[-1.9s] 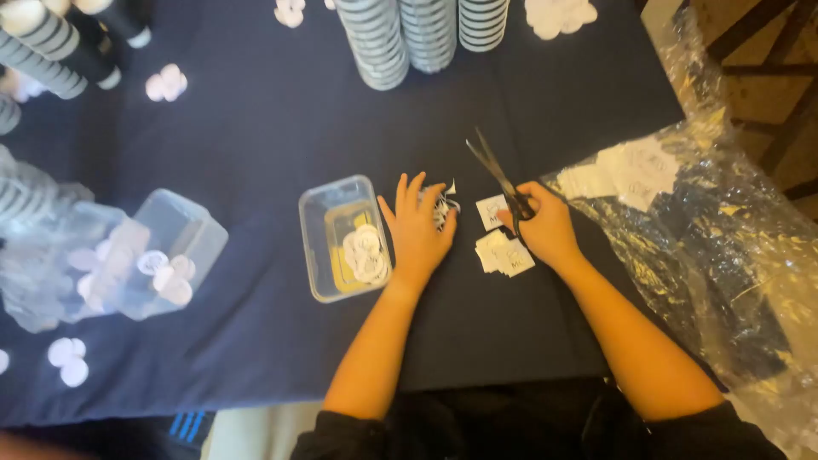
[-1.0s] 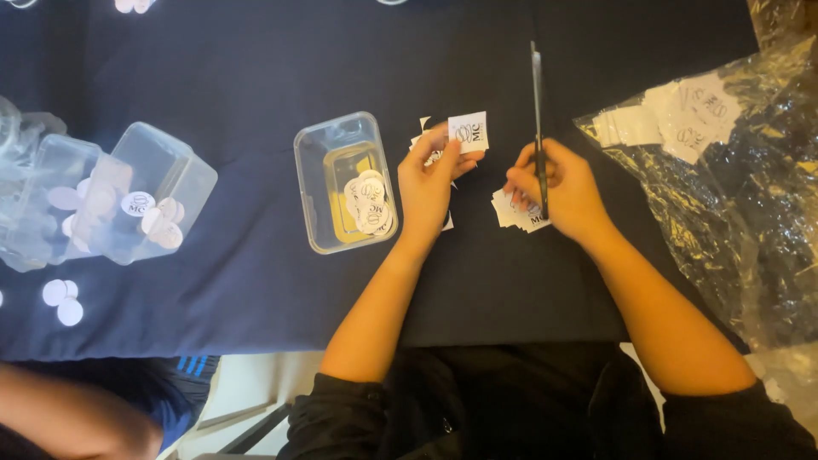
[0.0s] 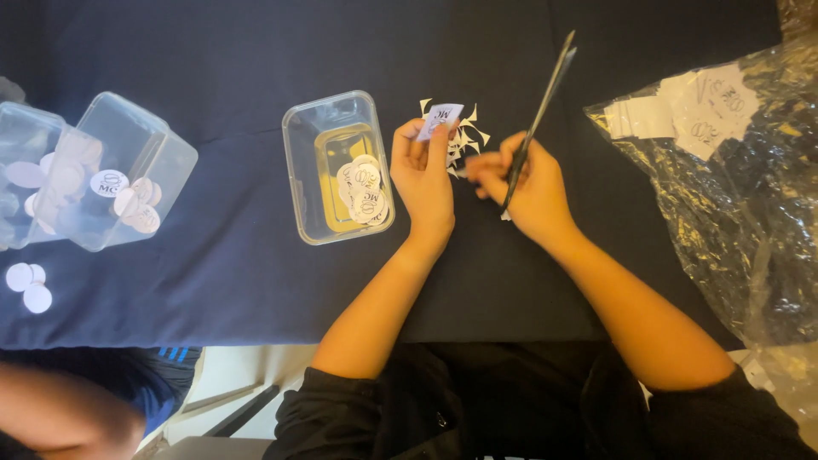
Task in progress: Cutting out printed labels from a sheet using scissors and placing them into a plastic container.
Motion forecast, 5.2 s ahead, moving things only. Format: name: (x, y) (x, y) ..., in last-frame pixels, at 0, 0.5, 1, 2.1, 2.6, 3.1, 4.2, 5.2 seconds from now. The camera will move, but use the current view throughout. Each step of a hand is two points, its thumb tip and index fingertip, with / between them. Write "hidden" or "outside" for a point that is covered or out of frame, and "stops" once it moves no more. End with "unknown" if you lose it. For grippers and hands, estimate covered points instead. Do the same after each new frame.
black-handled scissors: (527, 143) (504, 153) (542, 126) (494, 165) (500, 165) (499, 164) (509, 163) (507, 160)
white paper label with MC logo: (441, 121) (440, 121) (454, 133) (469, 129) (473, 133) (471, 130) (480, 132) (479, 134)
left hand: (443, 126)/(433, 123) (442, 129)/(404, 105) (463, 131)/(455, 118) (466, 141)/(449, 118) (473, 141)/(452, 118) (470, 141)/(451, 117) (475, 141)/(460, 116) (477, 144)/(463, 118)
right hand: (473, 173)/(496, 163) (481, 192)/(487, 174) (492, 156)/(530, 140) (476, 205)/(472, 186) (480, 201)/(473, 192) (483, 197)/(475, 193) (494, 198)/(489, 192) (492, 196)/(485, 190)

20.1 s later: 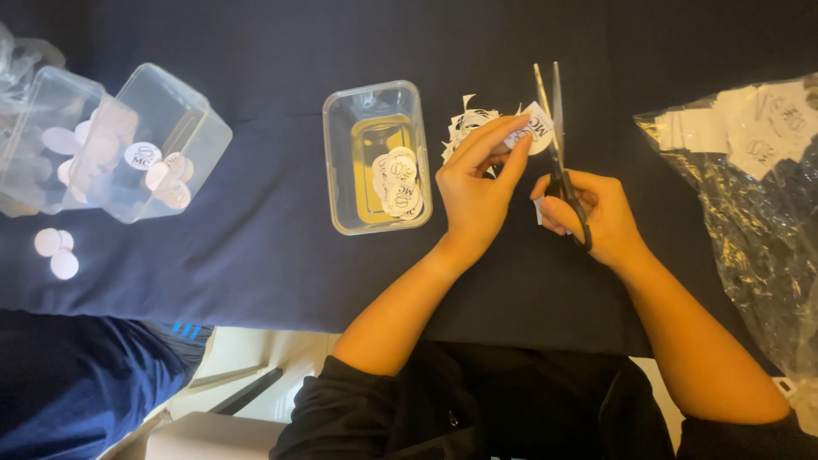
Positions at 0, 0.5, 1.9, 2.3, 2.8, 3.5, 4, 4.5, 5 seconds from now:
left hand: (524, 138)/(519, 116) (526, 140)/(522, 116) (524, 137)/(521, 115) (522, 138)/(522, 115) (527, 137)/(507, 111) (526, 140)/(515, 116) (523, 136)/(511, 112) stops

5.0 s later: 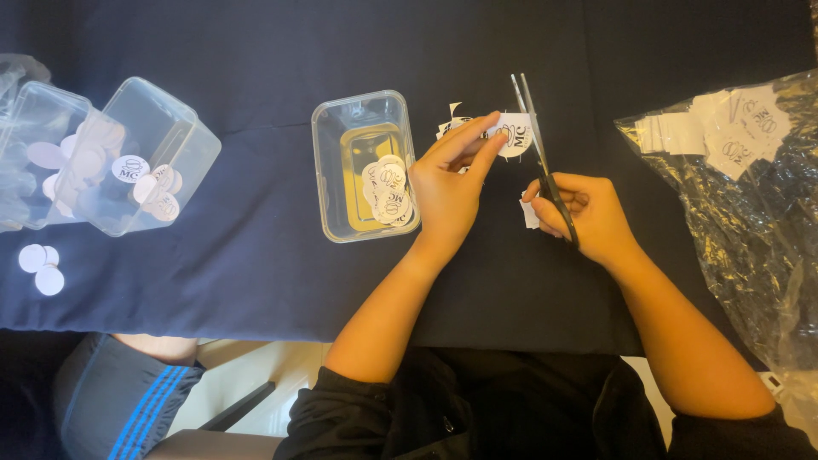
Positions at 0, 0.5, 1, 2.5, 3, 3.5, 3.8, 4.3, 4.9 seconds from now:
left hand: (503, 138)/(492, 113) (497, 136)/(488, 110) (502, 139)/(495, 114) (499, 137)/(494, 111) (501, 140)/(499, 116) (498, 139)/(498, 115) (498, 134)/(495, 120) (502, 140)/(499, 128) (502, 138)/(499, 127)

